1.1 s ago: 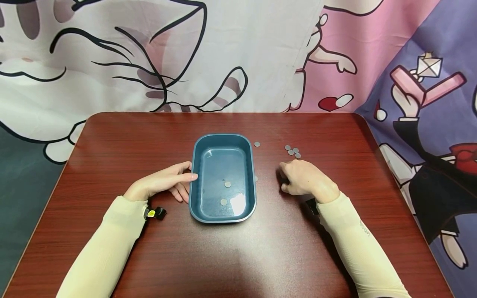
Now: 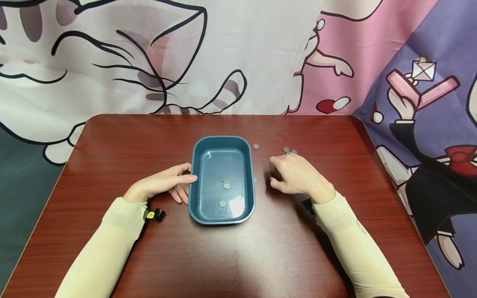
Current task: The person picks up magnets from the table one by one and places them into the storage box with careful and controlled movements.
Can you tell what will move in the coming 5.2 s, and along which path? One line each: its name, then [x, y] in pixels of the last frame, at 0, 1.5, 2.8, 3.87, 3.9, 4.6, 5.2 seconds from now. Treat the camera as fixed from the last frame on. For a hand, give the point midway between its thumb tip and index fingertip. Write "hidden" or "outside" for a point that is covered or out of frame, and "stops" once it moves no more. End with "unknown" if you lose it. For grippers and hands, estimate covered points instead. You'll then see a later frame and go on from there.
right hand: [275, 176] [235, 173] [212, 195] stops

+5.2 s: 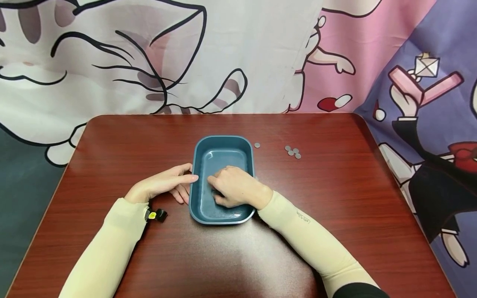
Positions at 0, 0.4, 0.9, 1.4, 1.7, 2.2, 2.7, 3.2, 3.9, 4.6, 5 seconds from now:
right hand: [216, 193] [217, 192] [222, 191] [228, 192] [235, 191] [246, 186] [255, 179] [259, 176] [255, 181] [260, 184] [262, 185]

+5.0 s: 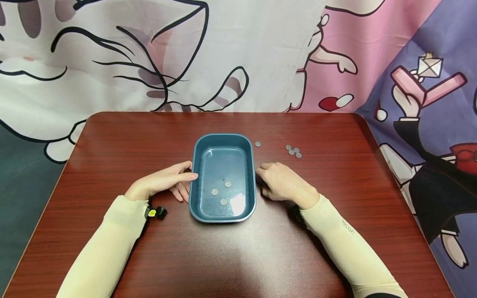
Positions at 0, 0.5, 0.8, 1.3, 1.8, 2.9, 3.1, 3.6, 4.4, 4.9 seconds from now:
right hand: [262, 184] [264, 185] [264, 185] [264, 184] [265, 180] [254, 180] [250, 182] [239, 189] [233, 195] [232, 197]

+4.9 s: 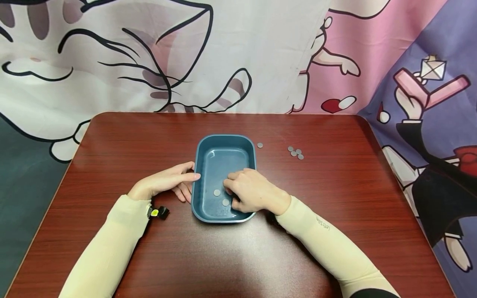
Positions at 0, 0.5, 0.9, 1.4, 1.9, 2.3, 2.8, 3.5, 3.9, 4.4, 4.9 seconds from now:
right hand: [234, 197] [235, 197] [235, 198] [235, 198] [236, 198] [236, 198] [235, 198] [233, 197] [231, 196] [234, 192] [238, 184]

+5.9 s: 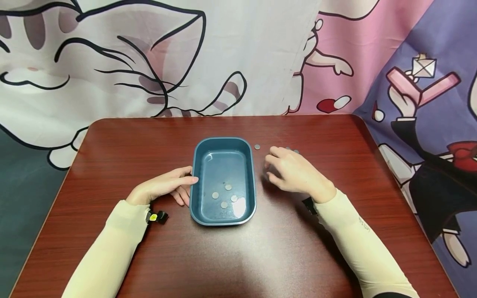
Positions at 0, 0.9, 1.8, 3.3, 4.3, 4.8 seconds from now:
right hand: [268, 171] [292, 158] [295, 160] [295, 168] [291, 169] [295, 168]

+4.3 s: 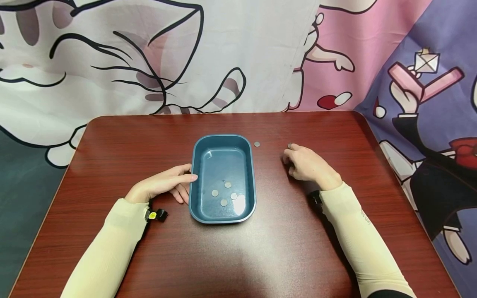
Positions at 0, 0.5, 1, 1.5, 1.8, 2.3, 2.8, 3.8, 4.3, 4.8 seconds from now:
right hand: [290, 166] [295, 166] [294, 168] [288, 168] [281, 168] [265, 167] [248, 171] [241, 174] stops

